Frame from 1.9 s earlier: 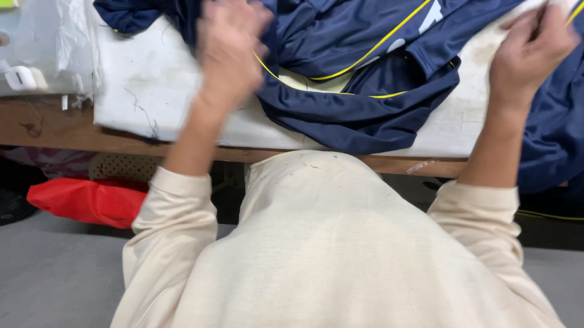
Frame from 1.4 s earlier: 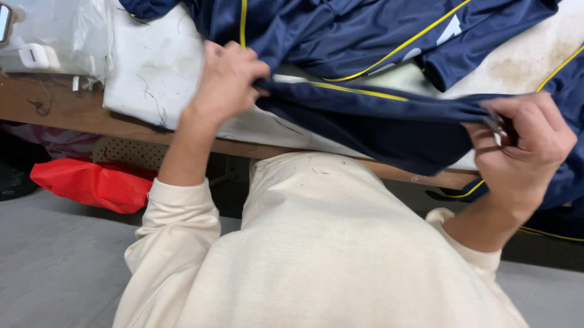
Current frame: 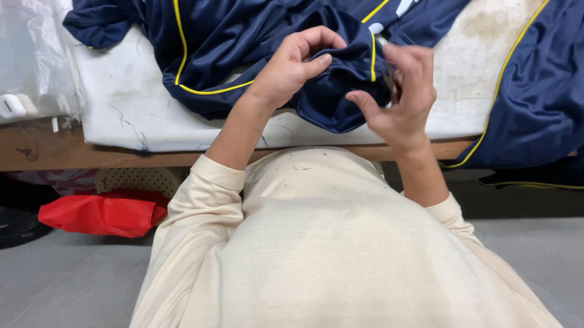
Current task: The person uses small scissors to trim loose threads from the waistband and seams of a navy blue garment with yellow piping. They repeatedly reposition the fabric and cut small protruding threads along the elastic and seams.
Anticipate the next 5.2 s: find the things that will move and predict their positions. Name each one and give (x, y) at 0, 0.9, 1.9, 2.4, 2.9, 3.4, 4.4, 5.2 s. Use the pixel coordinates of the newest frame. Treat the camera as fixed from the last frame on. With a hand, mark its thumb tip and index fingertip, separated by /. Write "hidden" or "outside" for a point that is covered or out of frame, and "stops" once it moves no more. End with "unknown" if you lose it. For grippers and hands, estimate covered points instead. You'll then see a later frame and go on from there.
navy track pants with yellow piping: (283, 46) (285, 52) (287, 48) (285, 48) (274, 53) (270, 48) (263, 47) (275, 43)
red-handled thread snips: (392, 73) (365, 52) (356, 65) (349, 87) (371, 33) (357, 76) (350, 73) (353, 47)
left hand: (330, 64)/(341, 51) (308, 80)/(320, 80) (312, 80)/(294, 95) (308, 75)/(313, 75) (316, 103)/(318, 92) (309, 92)/(322, 58) (316, 96)/(323, 63) (323, 85)/(313, 68)
right hand: (353, 87)/(379, 62) (352, 71)/(346, 70) (342, 64)/(346, 74) (328, 89)/(332, 82) (342, 52)/(349, 62) (338, 83)/(363, 68) (348, 68)/(359, 79) (325, 64)/(327, 64)

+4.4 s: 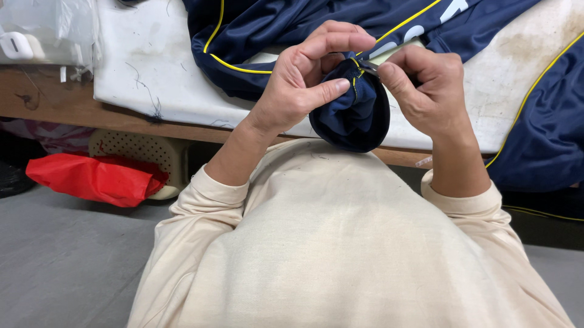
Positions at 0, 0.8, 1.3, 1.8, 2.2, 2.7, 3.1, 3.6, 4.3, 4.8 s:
navy track pants with yellow piping: (306, 27) (314, 27) (306, 23) (304, 23) (298, 24) (294, 23) (295, 24) (343, 39) (331, 20) (334, 18)
red-handled thread snips: (381, 72) (393, 45) (429, 18) (381, 77) (383, 80) (389, 63) (387, 68) (467, 13) (458, 31) (451, 66)
left hand: (349, 87)/(364, 54) (354, 79)/(349, 59) (357, 86)/(341, 35) (359, 91)/(349, 38) (360, 90)/(351, 38) (365, 82)/(354, 37) (365, 79)/(354, 32) (345, 78)/(330, 42) (303, 29)/(332, 21) (289, 28)/(320, 13)
right hand: (381, 66)/(388, 79) (360, 57)/(362, 58) (393, 29)/(389, 44) (372, 76)/(382, 82) (371, 74)/(385, 83) (378, 68)/(389, 60) (384, 59)/(393, 67) outside/(443, 6) (433, 25)/(433, 32) (411, 41)/(420, 45)

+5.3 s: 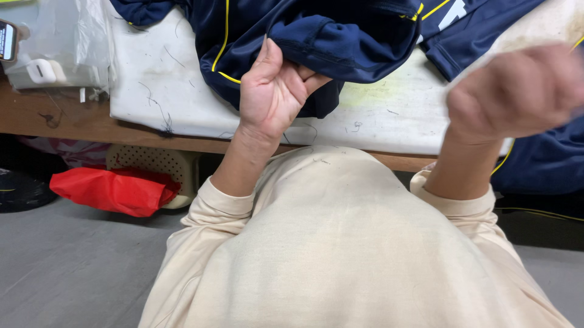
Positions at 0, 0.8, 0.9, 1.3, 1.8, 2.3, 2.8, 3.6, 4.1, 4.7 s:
navy track pants with yellow piping: (324, 32) (325, 26) (328, 22) (339, 43) (315, 24) (301, 21) (295, 28) (282, 36) stops
red-handled thread snips: (481, 62) (547, 44) (421, 74) (412, 36) (425, 32) (496, 29) (437, 36) (396, 150) (425, 69) hidden
left hand: (269, 40)/(298, 19) (281, 35)/(317, 16) (289, 33)/(326, 17) (344, 83)/(328, 22) (304, 108)/(333, 84) (386, 94)/(428, 10) (396, 89)/(405, 74) (316, 49)/(332, 25) (350, 75)/(334, 5) (348, 78)/(336, 3)
right hand: (569, 95)/(581, 112) (487, 37)/(481, 31) (385, 85)/(414, 44) (394, 50)/(384, 58) (409, 32)/(425, 29) (474, 43)/(463, 47) (424, 62)/(416, 51) (388, 123)/(384, 102) (401, 66)/(402, 56) outside/(568, 75)

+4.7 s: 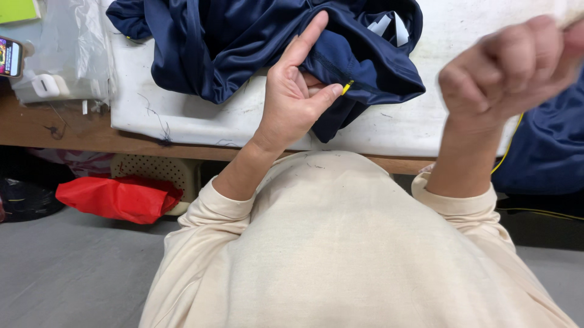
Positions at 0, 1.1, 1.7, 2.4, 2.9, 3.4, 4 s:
red-handled thread snips: hidden (417, 61) (384, 81) (377, 94) (388, 91) (395, 57) (375, 59)
left hand: (341, 83)/(326, 12) (340, 90)/(351, 59) (353, 101)/(357, 50) (350, 86)/(353, 63) (353, 87)/(353, 60) (341, 89)/(333, 69) (328, 67)/(329, 72)
right hand: outside/(558, 75) (387, 91)/(379, 49) (362, 67)/(369, 74) (354, 96)/(379, 96) (360, 101)/(385, 88) (365, 82)/(375, 72) (356, 73)/(358, 64)

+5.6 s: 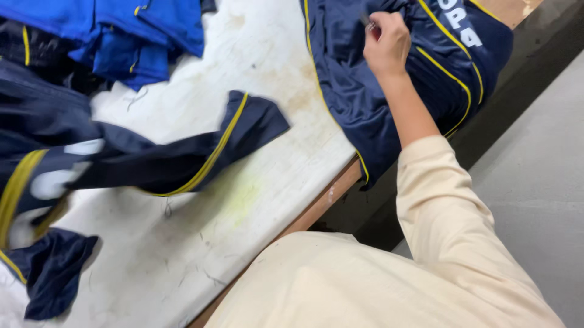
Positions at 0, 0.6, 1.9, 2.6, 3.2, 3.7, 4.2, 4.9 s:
red-handled thread snips: (370, 26) (230, 172) hidden hidden hidden (286, 75) (280, 168) (267, 177)
navy track pants with yellow piping: (392, 82) (344, 64) (219, 130) (225, 156) (238, 167) (223, 168) (246, 177) (249, 181)
right hand: (364, 20)/(366, 11) (239, 168)/(231, 165) (352, 56)/(347, 60) (160, 203)/(151, 206) (234, 91)/(236, 93) (261, 92)/(266, 99) (280, 174)/(264, 156) (266, 178)/(251, 174)

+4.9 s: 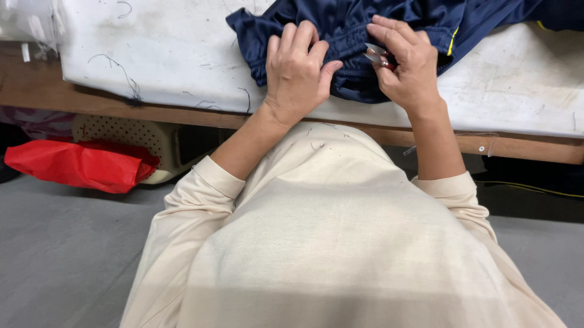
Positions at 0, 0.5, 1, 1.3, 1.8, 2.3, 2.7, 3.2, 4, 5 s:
red-handled thread snips: (381, 57) (371, 51) (409, 42) (376, 37) (312, 5) (325, 57) (322, 65) (331, 61) (406, 22) (406, 47)
navy track pants with yellow piping: (365, 41) (369, 37) (366, 36) (366, 32) (389, 24) (385, 28) (388, 30) (387, 30) (376, 39) (366, 46)
left hand: (339, 67)/(324, 54) (313, 53)/(311, 57) (205, 38)/(156, 2) (271, 50)/(244, 18) (288, 60)/(276, 36) (288, 76)/(281, 43) (294, 83)/(290, 49) (291, 89)/(288, 54) (268, 89)/(261, 75) (346, 87)/(350, 65)
right hand: (377, 57)/(374, 35) (359, 50)/(376, 51) (390, 45)/(410, 38) (352, 45)/(372, 28) (298, 31)/(313, 30) (317, 57)/(336, 65) (312, 64)/(333, 72) (327, 58)/(341, 70) (387, 25)/(407, 30) (394, 45)/(394, 35)

